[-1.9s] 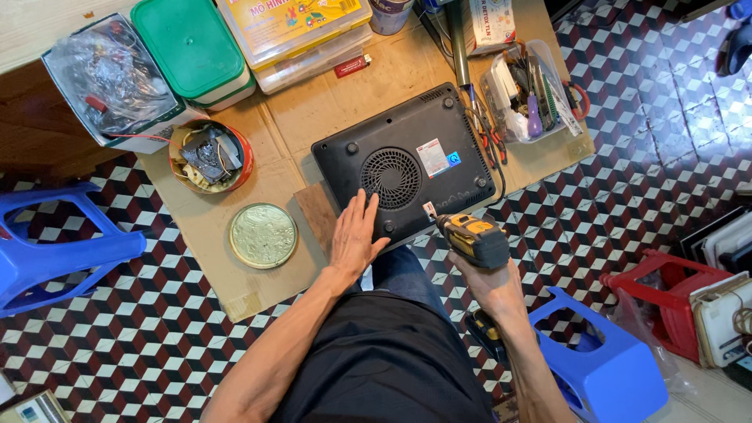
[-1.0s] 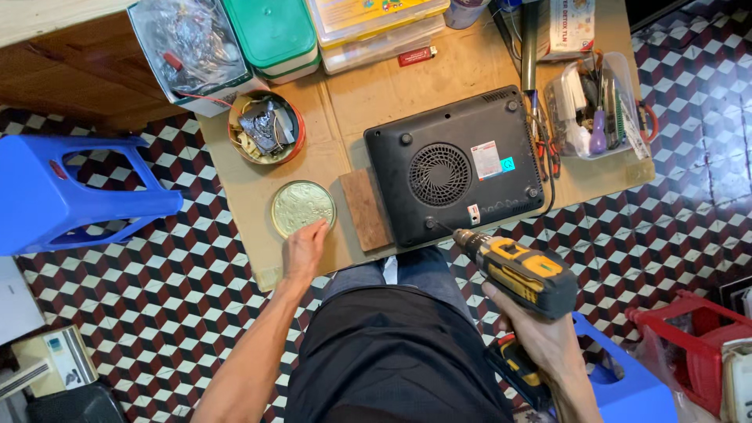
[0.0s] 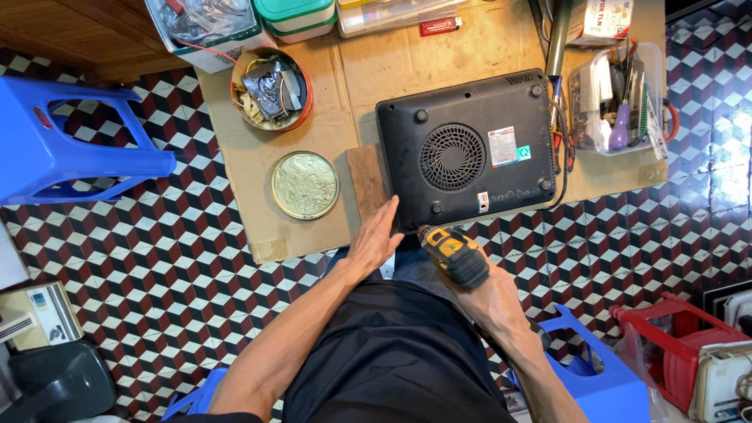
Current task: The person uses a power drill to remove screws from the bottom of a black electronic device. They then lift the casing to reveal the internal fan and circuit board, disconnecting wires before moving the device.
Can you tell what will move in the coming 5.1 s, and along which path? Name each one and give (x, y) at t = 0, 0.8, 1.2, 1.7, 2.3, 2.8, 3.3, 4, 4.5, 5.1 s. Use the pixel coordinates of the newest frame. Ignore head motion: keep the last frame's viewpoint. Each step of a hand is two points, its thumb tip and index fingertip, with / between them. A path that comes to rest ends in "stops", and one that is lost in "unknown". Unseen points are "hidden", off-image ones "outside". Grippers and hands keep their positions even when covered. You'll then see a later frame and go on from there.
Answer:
yellow and black cordless drill: (455, 255) (445, 259) (444, 259) (440, 261) (471, 266) (473, 196) (440, 109) (430, 102) (439, 87) (418, 92)
left hand: (400, 238)/(393, 197) (409, 246)/(399, 199) (409, 237)/(408, 209) (413, 235)/(416, 219) (415, 228)/(414, 222) (320, 202)/(309, 200) (425, 205)/(385, 158) (432, 203)/(396, 152) stops
right hand: (441, 273)/(455, 254) (438, 275)/(454, 235) (439, 277)/(451, 238) (440, 283)/(450, 238) (446, 287)/(455, 270) (440, 221)/(454, 204) (409, 134)/(424, 129) (410, 130)/(424, 122) (419, 120)/(430, 100) (409, 125)/(420, 103)

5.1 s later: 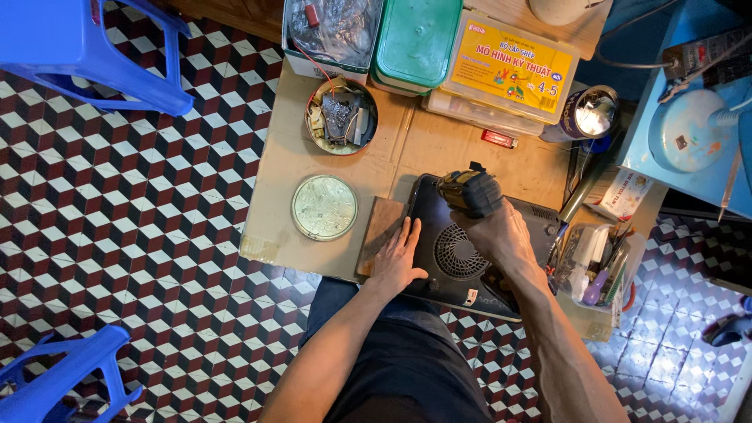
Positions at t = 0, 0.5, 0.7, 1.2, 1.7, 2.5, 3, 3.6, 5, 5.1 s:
yellow and black cordless drill: (472, 194) (485, 193) (485, 195) (484, 199) (509, 226) (527, 301) (716, 375) (711, 254) (665, 216) (665, 216)
left hand: (427, 277)/(417, 220) (426, 277)/(417, 220) (426, 277)/(417, 220) (426, 276)/(417, 219) (429, 252)/(407, 204) (378, 213)/(370, 210) outside outside (408, 284)/(386, 276) (401, 279)/(376, 264)
right hand: (453, 217)/(468, 201) (462, 215)/(468, 197) (462, 216)/(469, 200) (460, 220)/(469, 210) (474, 243)/(484, 234) (494, 310)/(495, 318) (704, 354)/(693, 346) (716, 241)/(698, 237) (567, 306)/(556, 299) (539, 312)/(532, 301)

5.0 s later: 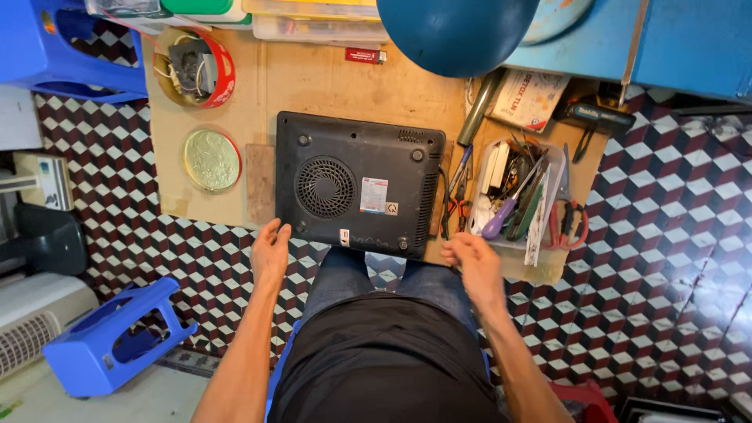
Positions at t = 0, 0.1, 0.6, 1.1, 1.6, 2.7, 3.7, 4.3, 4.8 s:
black power cord: (445, 194) (445, 194) (445, 194) (445, 194) (445, 194) (447, 217) (449, 242) (443, 240) (438, 245)
left hand: (288, 227)/(277, 221) (288, 223)/(271, 210) (297, 216)/(283, 187) (306, 218)/(285, 187) (327, 171)/(326, 149) (310, 155)/(284, 131) (304, 148)/(280, 134) (306, 147)/(279, 136) (280, 142)/(279, 139)
right hand: (461, 241)/(456, 234) (438, 250)/(439, 238) (416, 235)/(434, 229) (408, 230)/(434, 228) (401, 252)/(421, 245) (455, 164)/(463, 149) (447, 181)/(452, 174) (446, 185)/(450, 182) (432, 178)/(446, 181)

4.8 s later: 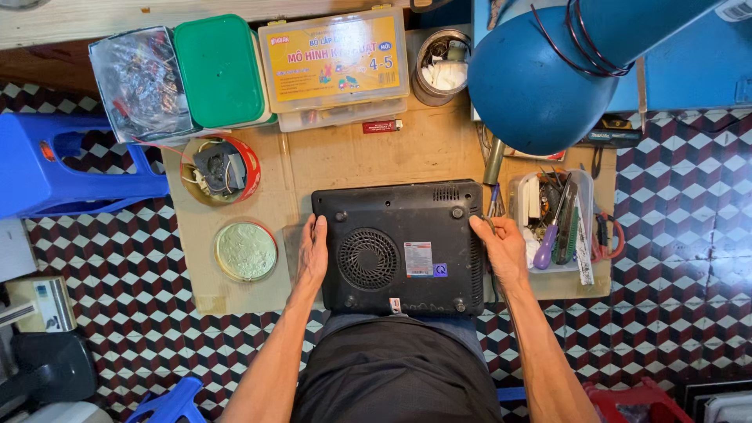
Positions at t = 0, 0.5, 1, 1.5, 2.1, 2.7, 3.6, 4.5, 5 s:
black vented cooker casing with fan and coil: (397, 248) (401, 252) (406, 248) (405, 248) (397, 257) (406, 265) (372, 299) (381, 281) (406, 259)
left hand: (320, 219)/(311, 215) (320, 256)/(310, 247) (330, 283)/(328, 279) (325, 293)/(336, 290) (320, 277)/(322, 271) (308, 267)/(316, 266) (285, 295)/(294, 299) (295, 266)/(296, 242) (317, 206)/(336, 201)
right hand: (476, 222)/(486, 221) (460, 227)/(485, 211) (464, 221)/(479, 212) (466, 219)/(479, 216) (462, 220)/(469, 221) (488, 242)/(484, 237) (444, 280)/(450, 263) (472, 259)/(471, 251) (478, 254)/(473, 254)

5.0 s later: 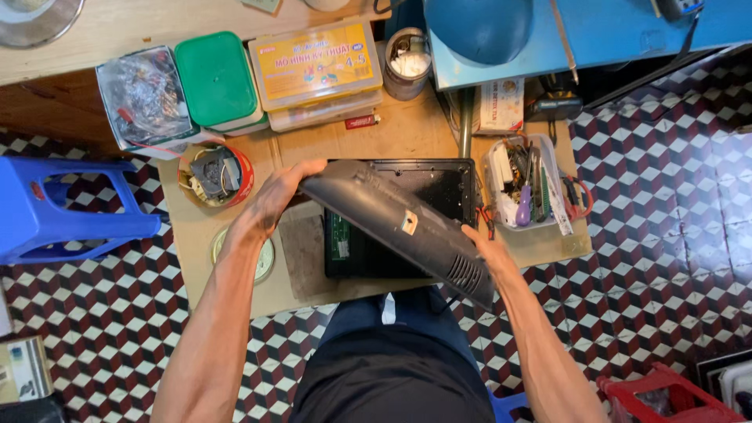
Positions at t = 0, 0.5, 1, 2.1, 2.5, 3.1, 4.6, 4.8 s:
black vented cooker casing with fan and coil: (399, 231) (431, 195) (425, 178) (419, 177) (442, 186) (449, 206) (433, 203) (432, 203)
left hand: (313, 163)/(329, 169) (351, 112)/(356, 123) (363, 97)/(357, 113) (397, 201)/(399, 191) (397, 215)/(396, 204) (384, 226)/(383, 221) (391, 228)/(388, 224) (391, 228)/(387, 228)
right hand: (466, 230)/(462, 235) (491, 217)/(482, 221) (442, 200)/(453, 162) (459, 184)/(457, 148) (491, 174)/(490, 159) (506, 202)/(497, 202) (501, 203)/(509, 210) (500, 205)/(507, 212)

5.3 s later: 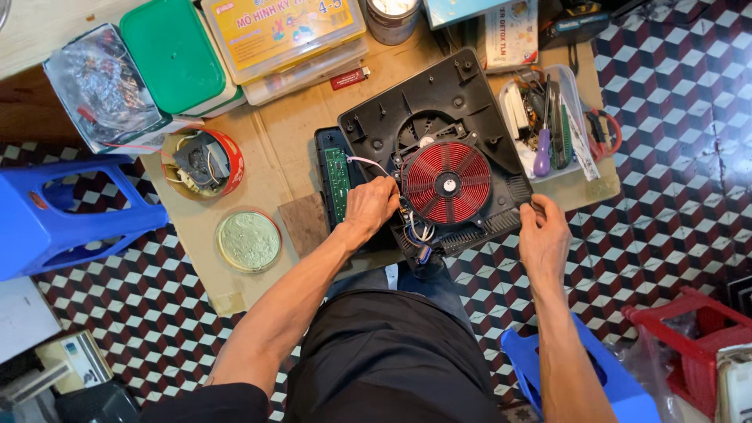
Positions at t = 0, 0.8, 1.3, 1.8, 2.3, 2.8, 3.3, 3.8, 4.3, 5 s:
left hand: (395, 197)/(392, 193) (391, 199)/(393, 191) (384, 185)/(385, 184) (379, 194)/(378, 177) (390, 200)/(388, 189) (403, 211)/(400, 196) (414, 198)/(406, 210) (412, 196)/(406, 212) (386, 197)/(393, 196) (399, 242)/(396, 230)
right hand: (524, 208)/(532, 200) (473, 282)/(477, 273) (443, 273)/(442, 265) (441, 270)/(440, 263) (438, 275)/(439, 269) (439, 277)/(439, 271) (439, 279)/(439, 275) (442, 278)/(440, 275) (442, 281)/(442, 276) (446, 273)/(450, 269)

